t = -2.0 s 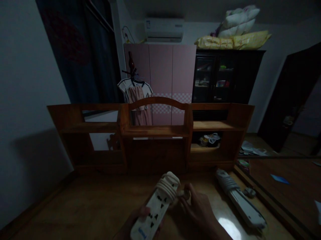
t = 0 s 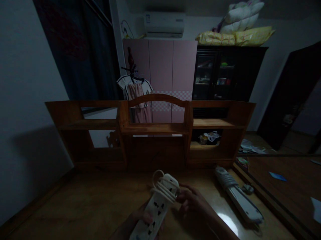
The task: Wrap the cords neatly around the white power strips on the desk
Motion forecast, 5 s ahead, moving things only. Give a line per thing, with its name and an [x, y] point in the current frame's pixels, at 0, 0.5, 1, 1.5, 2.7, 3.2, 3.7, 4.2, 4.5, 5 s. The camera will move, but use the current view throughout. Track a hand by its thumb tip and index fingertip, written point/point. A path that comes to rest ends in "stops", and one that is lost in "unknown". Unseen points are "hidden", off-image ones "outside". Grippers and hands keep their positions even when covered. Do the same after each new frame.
white power strip with cord: [156, 210] [164, 216] [167, 219] [166, 222] [163, 214] [157, 210] [155, 208] [159, 212] stops
left hand: [154, 220]/[164, 207] [161, 234]/[165, 189] [163, 237]/[173, 212] [165, 233]/[174, 204] [158, 221]/[169, 204] [155, 210]/[168, 205] [153, 203]/[166, 199] [156, 212]/[168, 209] [156, 217]/[172, 217] [156, 213]/[170, 209]
right hand: [184, 190]/[179, 186] [186, 190]/[181, 181] [179, 202]/[178, 189] [180, 205]/[174, 194] [189, 186]/[187, 190] [206, 175]/[207, 176] unknown

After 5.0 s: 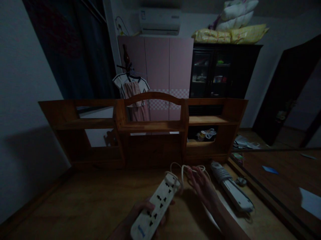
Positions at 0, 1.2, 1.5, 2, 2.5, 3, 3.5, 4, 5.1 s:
white power strip with cord: [157, 207] [160, 208] [160, 206] [162, 212] [158, 208] [158, 208] [159, 205] [156, 204] [148, 196]
left hand: [154, 206]/[167, 202] [160, 211]/[165, 193] [158, 206]/[168, 197] [160, 218]/[170, 212] [156, 207]/[165, 202] [155, 210]/[165, 203] [156, 208]/[165, 204] [153, 202]/[163, 203] [148, 186]/[157, 187]
right hand: [199, 170]/[195, 170] [177, 198]/[174, 179] [182, 181]/[180, 177] [188, 181]/[184, 168] [183, 187]/[181, 174] [182, 184]/[180, 175] [182, 184]/[180, 177] [185, 178]/[180, 175] [180, 189]/[176, 187]

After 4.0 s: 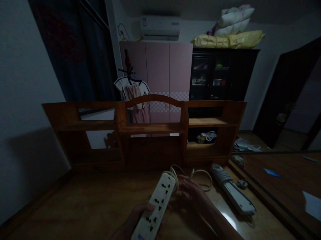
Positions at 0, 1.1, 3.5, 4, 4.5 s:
white power strip with cord: [156, 206] [148, 198] outside outside outside
left hand: [153, 204]/[163, 206] [148, 187]/[157, 189] unknown
right hand: [185, 180]/[180, 177] [180, 191]/[177, 189] [205, 161]/[207, 168] outside [210, 167]/[214, 181]

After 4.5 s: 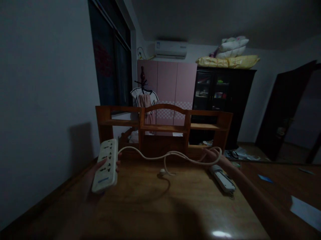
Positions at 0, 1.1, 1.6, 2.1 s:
white power strip with cord: [106, 165] hidden [111, 208] [110, 211]
right hand: [201, 148]/[203, 157] [194, 172]/[189, 171] [161, 176]/[166, 180] [172, 142]/[168, 142]

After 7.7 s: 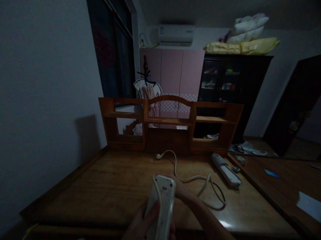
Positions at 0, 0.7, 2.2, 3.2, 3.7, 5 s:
white power strip with cord: [160, 207] [132, 191] [159, 194] [183, 202] [186, 197] [129, 179]
left hand: [157, 197]/[166, 209] [142, 174]/[141, 174] [166, 177]/[163, 173] unknown

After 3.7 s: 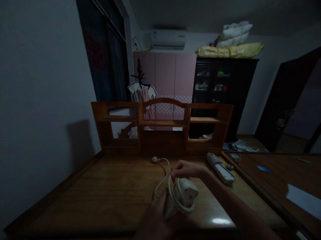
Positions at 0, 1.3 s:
white power strip with cord: [181, 197] [124, 183]
left hand: [184, 213]/[177, 190] [128, 170]/[121, 168]
right hand: [173, 179]/[176, 182] [182, 145]/[185, 151]

